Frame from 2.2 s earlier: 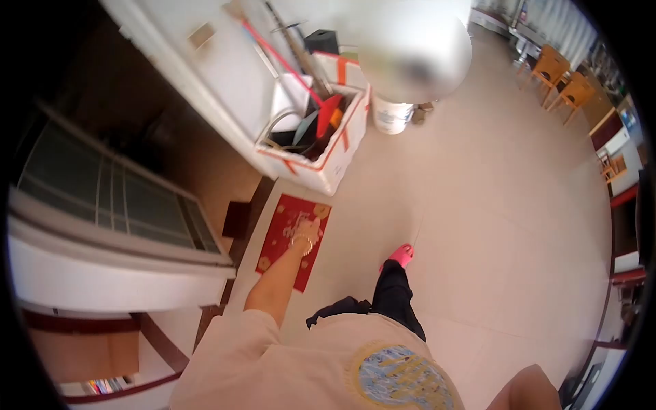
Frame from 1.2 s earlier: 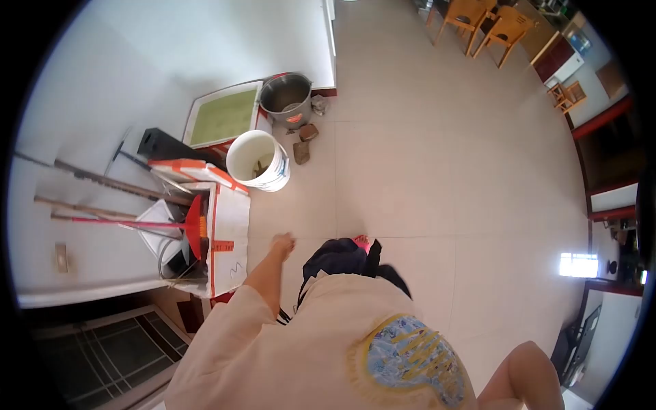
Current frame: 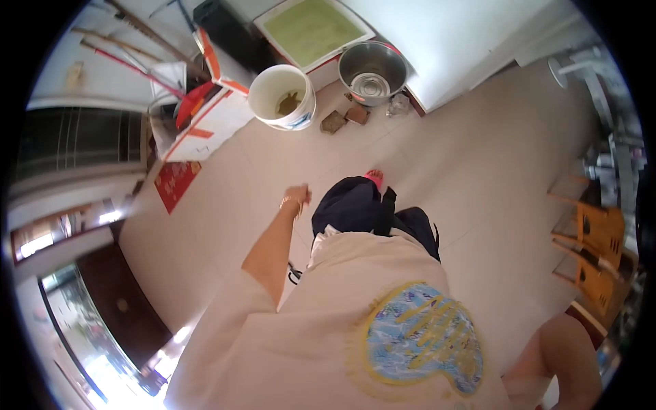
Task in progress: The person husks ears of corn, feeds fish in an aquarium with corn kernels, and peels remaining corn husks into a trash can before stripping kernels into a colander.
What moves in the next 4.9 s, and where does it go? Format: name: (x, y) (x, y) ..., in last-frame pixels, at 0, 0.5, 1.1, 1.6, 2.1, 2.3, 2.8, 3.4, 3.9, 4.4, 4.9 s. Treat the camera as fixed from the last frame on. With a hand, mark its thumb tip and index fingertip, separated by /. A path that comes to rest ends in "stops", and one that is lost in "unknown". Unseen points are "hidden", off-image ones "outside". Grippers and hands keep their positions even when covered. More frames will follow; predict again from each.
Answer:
left hand: (307, 201)/(308, 212) (317, 219)/(326, 223) (258, 155)/(263, 163) (261, 136)/(265, 146) (259, 142)/(264, 151) (257, 145)/(261, 155) unknown

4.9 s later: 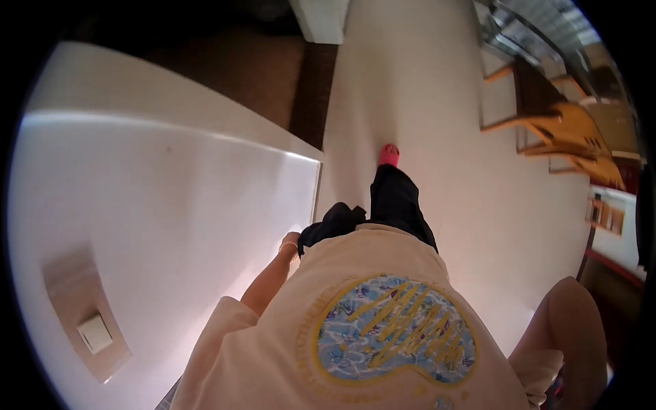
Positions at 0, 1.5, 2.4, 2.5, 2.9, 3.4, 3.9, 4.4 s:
left hand: (304, 237)/(301, 239) (229, 87)/(235, 88) (122, 84)/(123, 83) (130, 71)/(131, 71) (165, 21)/(165, 26) (209, 28)/(209, 29) (222, 29)/(224, 29) (215, 25)/(217, 25)

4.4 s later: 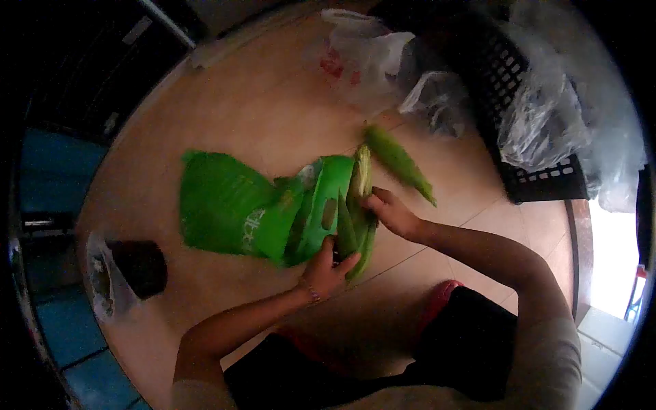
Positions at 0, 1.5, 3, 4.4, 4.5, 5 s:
ear of corn: (356, 217) (319, 248) (286, 214) (109, 382) (103, 384) (88, 387)
trash can with plastic liner: (123, 274) (123, 274) (147, 268) (195, 349) stops
left hand: (357, 255)/(344, 242) (316, 230)/(300, 223) (139, 300)/(135, 297) (74, 379)/(83, 366) unknown
right hand: (364, 198)/(359, 204) (319, 218)/(331, 218) (268, 141)/(270, 150) (81, 364)/(87, 352) (74, 364)/(79, 353) (64, 369)/(67, 353)

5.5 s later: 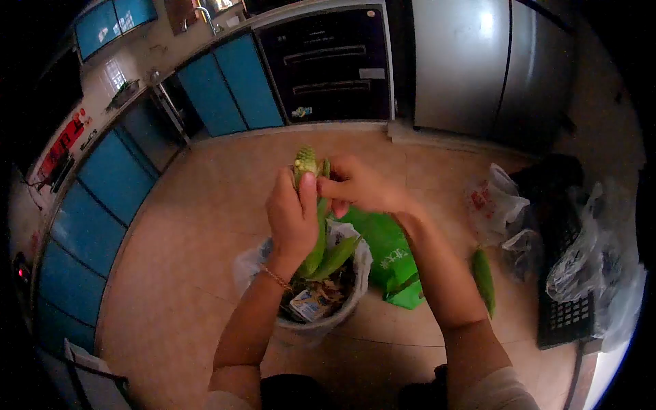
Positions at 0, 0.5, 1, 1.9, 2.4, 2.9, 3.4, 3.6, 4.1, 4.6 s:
ear of corn: (313, 215) (302, 199) (304, 207) (289, 208) (294, 201) (293, 231) (278, 211) (277, 211) (274, 219) (291, 226)
left hand: (304, 173)/(301, 181) (292, 167)/(287, 173) (290, 163)/(291, 174) (279, 146)/(278, 167) (305, 165)/(302, 159) (246, 244)/(210, 213) outside outside (268, 196)/(264, 190) (293, 210)/(284, 196)
right hand: (314, 182)/(323, 193) (313, 166)/(309, 180) (316, 169)/(316, 181) (311, 173)/(308, 195) (296, 203)/(288, 196) (312, 202)/(306, 198) (300, 195)/(295, 191) (300, 197)/(295, 193) (295, 199)/(287, 197) (301, 214)/(297, 230)

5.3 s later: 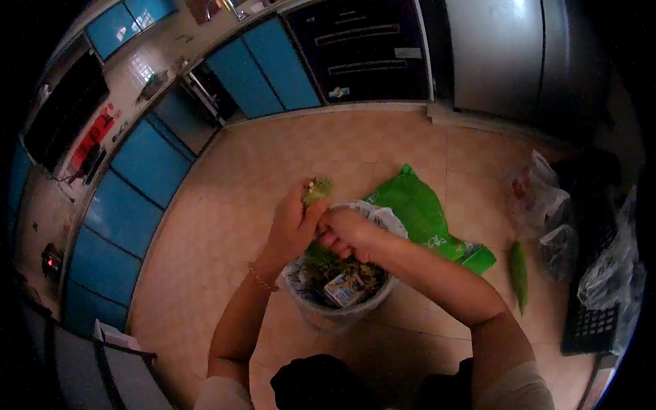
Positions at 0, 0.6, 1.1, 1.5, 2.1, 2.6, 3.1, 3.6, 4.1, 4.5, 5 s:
ear of corn: (319, 215) (311, 186) (314, 186) (304, 184) (309, 195) (289, 182) (313, 192) (301, 193) (309, 178) (304, 178) (305, 167)
left hand: (328, 206)/(324, 191) (301, 136)/(312, 159) (280, 121)/(301, 142) (315, 171)/(317, 173) (326, 190)/(312, 183) (306, 158)/(303, 164) (319, 168)/(317, 174) (321, 190)/(311, 187) (328, 176)/(318, 168) (327, 187)/(316, 158) (325, 166)/(311, 155)
right hand: (317, 217)/(318, 233) (316, 192)/(322, 220) (321, 212)/(328, 233) (327, 200)/(329, 222) (320, 211)/(314, 222) (303, 200)/(309, 220) (330, 224)/(333, 236) (316, 216)/(309, 223) (317, 192)/(306, 212) (310, 206)/(306, 224) (304, 198)/(298, 220)

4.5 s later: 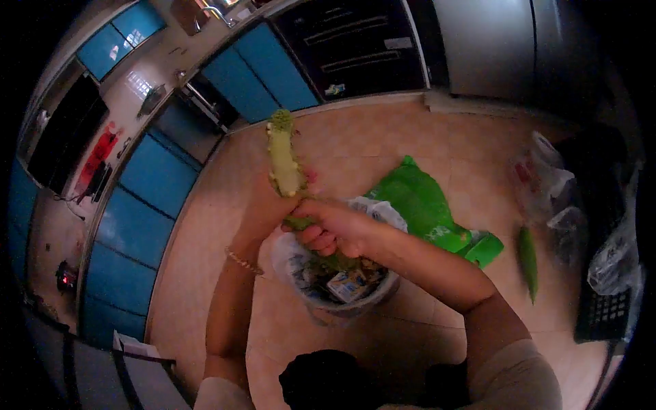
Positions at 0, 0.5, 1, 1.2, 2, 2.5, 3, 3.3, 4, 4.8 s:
ear of corn: (290, 181) (290, 171) (281, 153) (215, 178) (289, 198) (310, 208) (304, 209) (306, 212) (300, 223) (298, 232)
bunch of corn husks: hidden hidden hidden (294, 259) (402, 212) (379, 168) (330, 151) (331, 154) (375, 136) (501, 251)
left hand: (313, 188)/(300, 161) (309, 167)/(296, 158) (278, 131)/(280, 138) (213, 147)/(220, 151) (286, 166)/(284, 171) (320, 180)/(320, 183) (317, 184)/(327, 185) (319, 186)/(327, 186) (308, 188)/(311, 195) (321, 211)/(321, 205)
right hand: (298, 208)/(295, 225) (291, 200)/(287, 222) (283, 198)/(292, 210) (310, 289)/(323, 290) (410, 233)/(413, 240) (387, 186)/(388, 206) (342, 167)/(342, 191) (341, 169)/(341, 192) (386, 152)/(382, 174) (503, 271)/(505, 273)

